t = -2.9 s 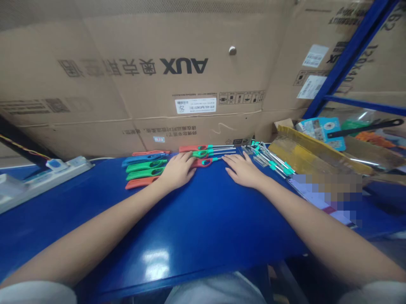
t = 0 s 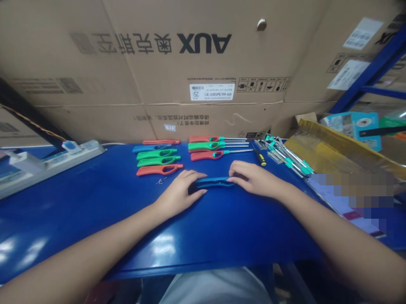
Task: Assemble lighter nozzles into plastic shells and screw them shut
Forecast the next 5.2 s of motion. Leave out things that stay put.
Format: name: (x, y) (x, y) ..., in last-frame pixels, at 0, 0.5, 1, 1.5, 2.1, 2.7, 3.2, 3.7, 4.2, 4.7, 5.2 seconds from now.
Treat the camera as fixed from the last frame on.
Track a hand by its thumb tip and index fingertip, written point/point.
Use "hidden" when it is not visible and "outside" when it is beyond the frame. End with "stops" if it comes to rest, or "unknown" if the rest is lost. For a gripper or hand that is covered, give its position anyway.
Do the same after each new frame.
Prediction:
blue plastic lighter shell half (base): (213, 185) (216, 184) (226, 170) (222, 199) (223, 196) (217, 193) (211, 191) (213, 191) stops
metal lighter nozzle with green collar and wires: hidden hidden hidden hidden hidden hidden (251, 148) (233, 169) (230, 177) (233, 181) (234, 188)
left hand: (207, 190)/(209, 179) (204, 186)/(206, 175) (204, 187)/(206, 171) (206, 188)/(207, 177) (201, 192)/(208, 186) (194, 191)/(205, 185) (189, 187)/(198, 185) (206, 198)/(207, 189) (206, 188)/(209, 175) (203, 183)/(207, 180) (205, 188)/(210, 184)
right hand: (229, 180)/(232, 181) (229, 181)/(233, 181) (241, 161)/(244, 166) (230, 191)/(240, 191) (286, 161)/(286, 157) (282, 153)/(285, 152) (247, 152)/(246, 154) (235, 174)/(230, 173) (233, 182)/(230, 180) (236, 187)/(236, 189) (238, 192)/(236, 192)

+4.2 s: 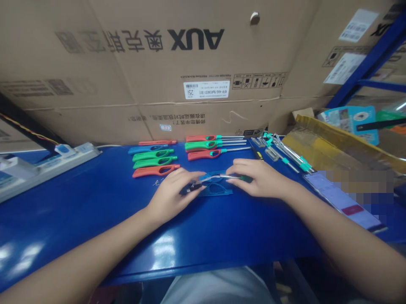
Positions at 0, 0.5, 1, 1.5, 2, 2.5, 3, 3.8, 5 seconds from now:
metal lighter nozzle with green collar and wires: (227, 177) (230, 181) (232, 187) (233, 190) (232, 191) (223, 192) (221, 194) stops
left hand: (203, 188)/(205, 175) (200, 184)/(204, 180) (202, 188)/(208, 184) (201, 189)/(206, 185) (202, 190)/(206, 187) (202, 190)/(207, 188) (202, 190)/(208, 187) (202, 192)/(206, 191) (202, 201)/(207, 194)
right hand: (230, 181)/(228, 180) (234, 186)/(233, 188) (236, 191)/(234, 191) (241, 192)/(236, 194) (240, 190)/(243, 197) (225, 190)/(221, 187) (221, 197)/(224, 194) (221, 196)/(222, 199) (220, 192)/(221, 194)

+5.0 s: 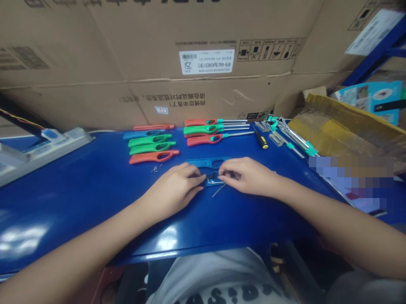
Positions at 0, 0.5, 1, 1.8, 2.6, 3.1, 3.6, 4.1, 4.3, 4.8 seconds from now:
metal lighter nozzle with green collar and wires: (223, 182) (224, 184) (224, 185) (223, 182) (223, 182) (222, 181) (224, 180) (225, 178) (239, 172) (240, 174)
right hand: (221, 178)/(222, 180) (223, 179)/(225, 183) (225, 179)/(224, 181) (229, 183)/(225, 184) (227, 183)/(225, 183) (226, 182)/(224, 182) (227, 183)/(224, 182) (227, 174)/(223, 174) (252, 138)/(246, 133) (276, 130)/(272, 125)

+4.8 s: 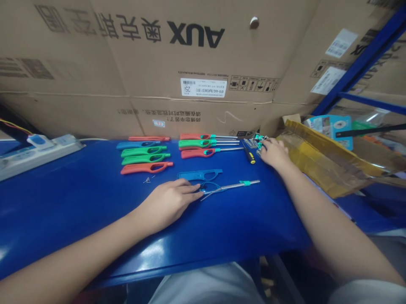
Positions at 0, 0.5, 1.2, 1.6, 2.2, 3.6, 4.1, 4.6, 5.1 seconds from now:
blue plastic lighter shell half (base): (205, 187) (205, 188) (205, 188) (203, 191) (202, 192) (201, 194) (199, 196) stops
metal lighter nozzle with green collar and wires: (231, 187) (231, 187) (231, 187) (230, 189) (229, 191) (226, 192) (213, 197) stops
small green plastic trigger: hidden hidden (262, 144) (236, 150) (229, 168) (218, 178) (205, 193) (204, 194) (204, 196)
left hand: (193, 198)/(205, 195) (193, 197)/(204, 195) (192, 197)/(204, 196) (187, 202)/(197, 200) (193, 195)/(200, 188) (193, 202)/(199, 193) (194, 203)/(199, 193) (194, 203)/(199, 194) (203, 202)/(203, 194)
right hand: (262, 148)/(259, 143) (260, 149)/(257, 147) (262, 147)/(257, 143) (236, 155)/(236, 148) (230, 171)/(227, 168) (222, 182)/(224, 182) (214, 195)/(212, 198) (215, 195)/(214, 200) (210, 198)/(211, 198)

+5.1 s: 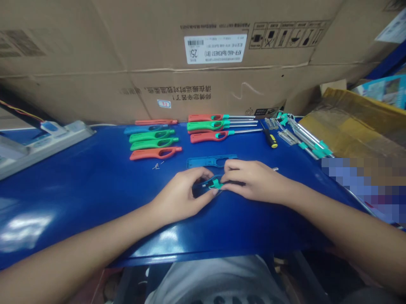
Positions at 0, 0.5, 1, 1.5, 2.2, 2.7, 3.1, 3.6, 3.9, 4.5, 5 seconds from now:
blue plastic lighter shell half (base): (208, 185) (208, 182) (211, 178) (211, 183) (212, 183) (212, 184) (215, 180) (216, 180) stops
metal lighter nozzle with green collar and wires: (225, 186) (229, 183) (227, 184) (228, 185) (227, 185) (227, 185) (235, 180) (244, 178) (251, 175) stops
small green plastic trigger: (216, 184) (217, 184) (216, 181) (216, 183) (216, 184) (217, 184) (223, 178) stops
clear plastic gas tank: hidden hidden hidden hidden hidden hidden hidden hidden hidden (247, 134) (210, 173)
left hand: (215, 190)/(215, 182) (213, 184)/(212, 182) (213, 181)/(211, 177) (211, 185)/(215, 177) (214, 190)/(214, 179) (214, 188)/(216, 178) (209, 193)/(213, 178) (208, 188)/(214, 177) (207, 188)/(218, 177) (213, 177)/(218, 163) (214, 170)/(215, 164)
right hand: (223, 186)/(224, 185) (229, 188)/(224, 183) (229, 186)/(229, 186) (234, 187)/(231, 188) (229, 184)/(231, 185) (230, 185)/(230, 185) (238, 180)/(237, 181) (235, 187)/(236, 184) (277, 127)/(275, 127) (245, 141)/(249, 140) (223, 190)/(217, 180)

